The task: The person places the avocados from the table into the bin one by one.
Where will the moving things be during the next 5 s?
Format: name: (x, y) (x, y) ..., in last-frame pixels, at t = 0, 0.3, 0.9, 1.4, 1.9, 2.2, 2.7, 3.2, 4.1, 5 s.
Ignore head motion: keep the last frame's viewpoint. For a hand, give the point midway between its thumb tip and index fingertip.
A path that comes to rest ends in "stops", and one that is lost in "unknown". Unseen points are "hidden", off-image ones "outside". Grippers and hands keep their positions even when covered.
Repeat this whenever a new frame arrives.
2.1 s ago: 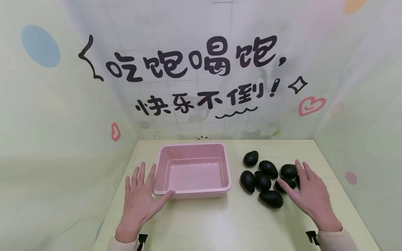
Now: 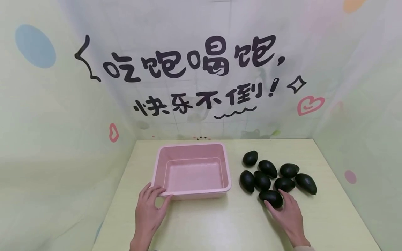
dark green avocado: (271, 199) (271, 199) (271, 199) (272, 193) (273, 189) (272, 187) (271, 185) (269, 185) (256, 178) (247, 172)
right hand: (266, 195) (265, 197) (266, 197) (267, 191) (267, 187) (268, 186) (266, 184) (263, 183) (250, 177) (241, 172)

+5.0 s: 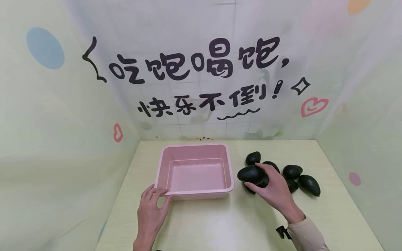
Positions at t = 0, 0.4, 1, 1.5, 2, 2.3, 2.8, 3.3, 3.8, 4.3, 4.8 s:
dark green avocado: (251, 174) (246, 174) (239, 173) (233, 172) (228, 171) (227, 172) (223, 174) (217, 181) (210, 188) stops
right hand: (245, 174) (239, 174) (233, 173) (227, 171) (222, 170) (220, 171) (215, 171) (212, 171) (216, 170) (219, 169) (227, 169)

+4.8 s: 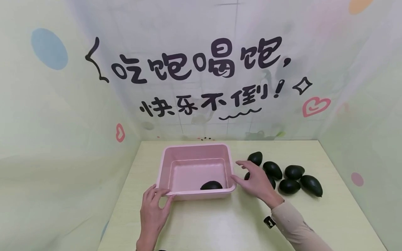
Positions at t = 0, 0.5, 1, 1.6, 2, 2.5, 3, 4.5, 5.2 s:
right hand: (229, 169) (241, 166) (244, 167) (246, 173) (247, 175) (248, 175) (252, 176) (259, 179) (260, 177)

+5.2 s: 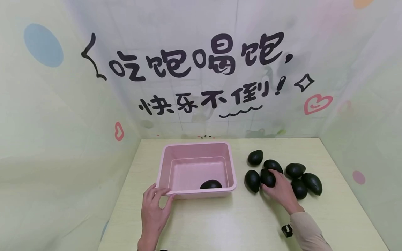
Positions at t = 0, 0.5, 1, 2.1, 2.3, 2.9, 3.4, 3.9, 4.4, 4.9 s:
dark green avocado: (268, 178) (269, 176) (269, 176) (270, 174) (270, 173) (266, 171) (266, 171) (264, 170) (262, 168) (260, 167)
right hand: (260, 176) (261, 174) (261, 174) (261, 172) (261, 170) (257, 169) (257, 169) (256, 167) (254, 166) (252, 165)

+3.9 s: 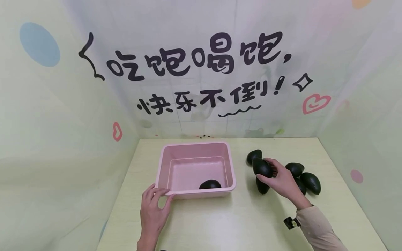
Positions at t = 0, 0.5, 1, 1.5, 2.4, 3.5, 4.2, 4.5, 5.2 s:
dark green avocado: (263, 169) (260, 167) (259, 166) (256, 164) (252, 163) (242, 161) (236, 159) (233, 160) (227, 159)
right hand: (254, 166) (253, 165) (251, 164) (249, 164) (244, 162) (234, 161) (228, 159) (225, 159) (218, 158)

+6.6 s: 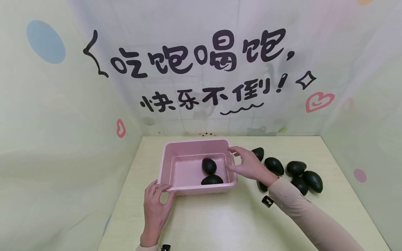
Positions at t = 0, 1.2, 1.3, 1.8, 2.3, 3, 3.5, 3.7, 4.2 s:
right hand: (221, 156) (229, 161) (230, 161) (235, 163) (239, 163) (243, 167) (247, 169) (249, 170) (252, 170)

